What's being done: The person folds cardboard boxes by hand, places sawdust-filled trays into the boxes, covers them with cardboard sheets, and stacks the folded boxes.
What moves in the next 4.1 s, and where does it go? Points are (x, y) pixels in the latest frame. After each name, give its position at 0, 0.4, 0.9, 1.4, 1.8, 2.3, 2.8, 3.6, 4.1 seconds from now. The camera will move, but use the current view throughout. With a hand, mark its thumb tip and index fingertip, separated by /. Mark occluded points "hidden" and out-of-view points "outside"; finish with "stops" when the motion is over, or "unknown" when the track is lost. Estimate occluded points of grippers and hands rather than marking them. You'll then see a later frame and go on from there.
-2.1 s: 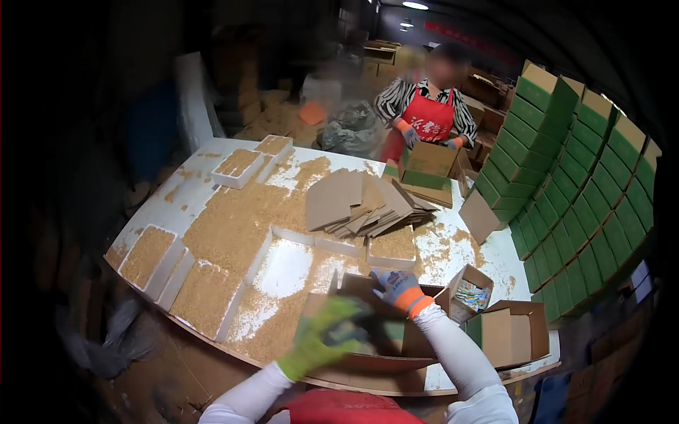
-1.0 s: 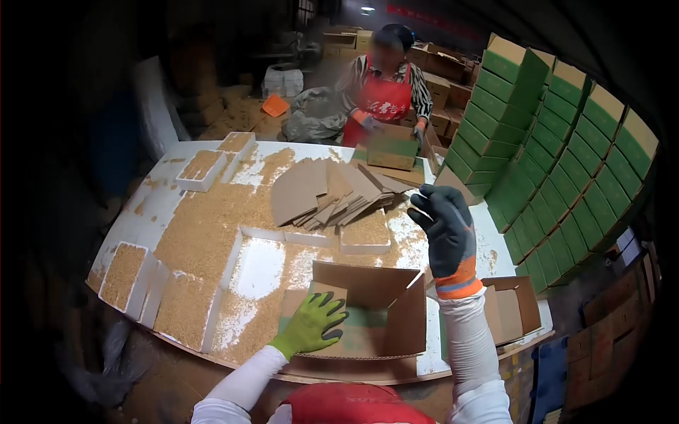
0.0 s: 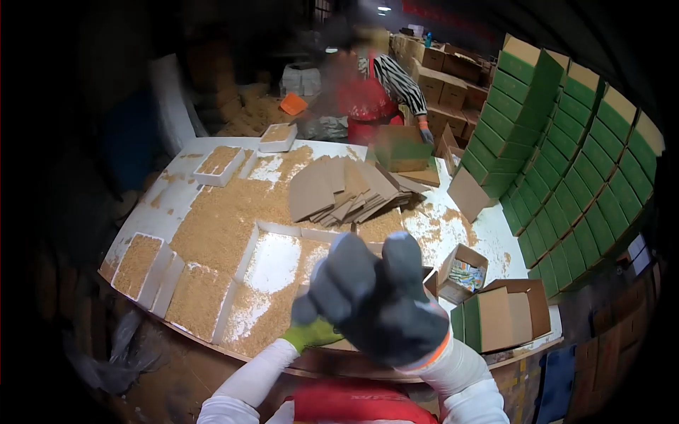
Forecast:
green and brown cardboard box: (408, 297) (382, 290) (375, 307) (363, 306) (373, 306) (371, 305) (385, 282) (370, 309) (366, 316)
left hand: (362, 324)/(359, 313) (356, 344)/(359, 324) (350, 329)/(356, 309) (350, 328)/(354, 307) (352, 325)/(359, 307) (348, 310)/(350, 295) (344, 310)/(344, 296) (348, 304)/(348, 288) (346, 305)/(324, 292)
right hand: (387, 323)/(380, 255) (361, 300)/(316, 331) (382, 317)/(341, 347) (468, 299)/(429, 320) (409, 354)/(418, 312) (398, 294)/(395, 280) (373, 321)/(340, 289) (387, 247)/(393, 225) (418, 296)/(417, 304)

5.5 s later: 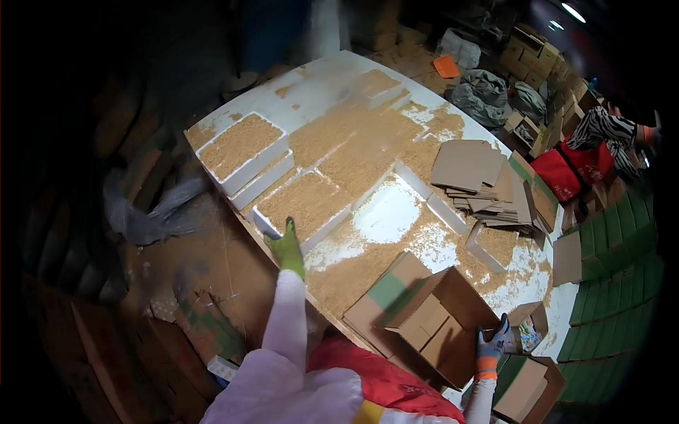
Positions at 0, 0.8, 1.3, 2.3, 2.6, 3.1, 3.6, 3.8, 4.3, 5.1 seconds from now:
white sawdust-filled tray: (302, 209) (467, 301) (448, 336) (410, 334) (384, 334) (384, 334) (384, 334) hidden hidden hidden
plain brown cardboard sheet: (464, 166) (464, 166) (464, 166) (464, 166) (470, 162) (469, 170) (500, 300) (475, 335) (454, 333) (429, 319)
small colorful label packet: hidden hidden hidden hidden hidden (528, 332) (463, 344) hidden hidden hidden
left hand: (288, 219)/(265, 230) (442, 298)/(450, 284) (432, 302)/(437, 280) (458, 230)/(461, 212) (462, 201)/(472, 173) (447, 188)/(457, 176) (462, 309)/(480, 295) (427, 344)/(442, 348) (413, 347)/(446, 329) (404, 307)/(402, 284)
right hand: (479, 331)/(506, 314) (507, 347)/(516, 330) (484, 367)/(500, 351) (429, 351)/(436, 330) (495, 344)/(492, 327) (524, 317)/(527, 325) (480, 355)/(490, 340) (527, 367)/(533, 359) (465, 359)/(483, 343) (458, 342)/(470, 340)

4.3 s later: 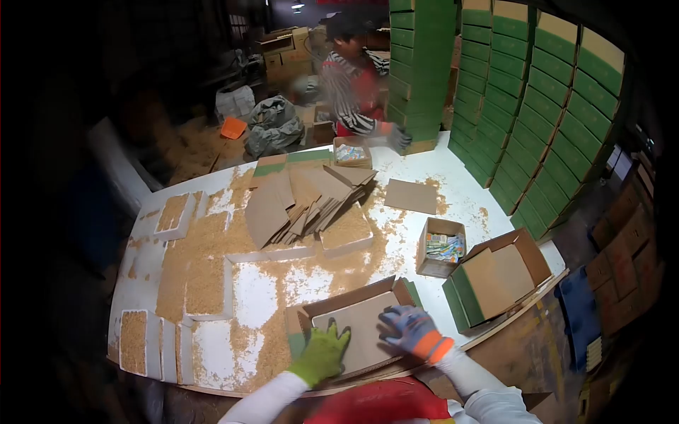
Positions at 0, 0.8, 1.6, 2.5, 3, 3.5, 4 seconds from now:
green and brown cardboard box: (355, 331) (350, 329) (512, 267) (516, 261) (504, 264) stops
plain brown cardboard sheet: (359, 331) (349, 332) (522, 262) (527, 257) (529, 253) hidden hidden
flattened green and brown cardboard box: (296, 334) (296, 334) (296, 334) (296, 334) (357, 338) (351, 338) (345, 294)
left hand: (342, 366)/(349, 334) (320, 344)/(303, 332) (487, 291)/(489, 272) (476, 305)/(477, 292) (300, 367)/(276, 360) (267, 381)/(253, 358) (302, 320)/(292, 294)
right hand: (387, 337)/(387, 314) (379, 326)/(397, 310) (550, 274)/(542, 263) (546, 267)/(553, 261) (420, 335)/(435, 324) (402, 320)/(404, 317) (329, 281)/(327, 271)

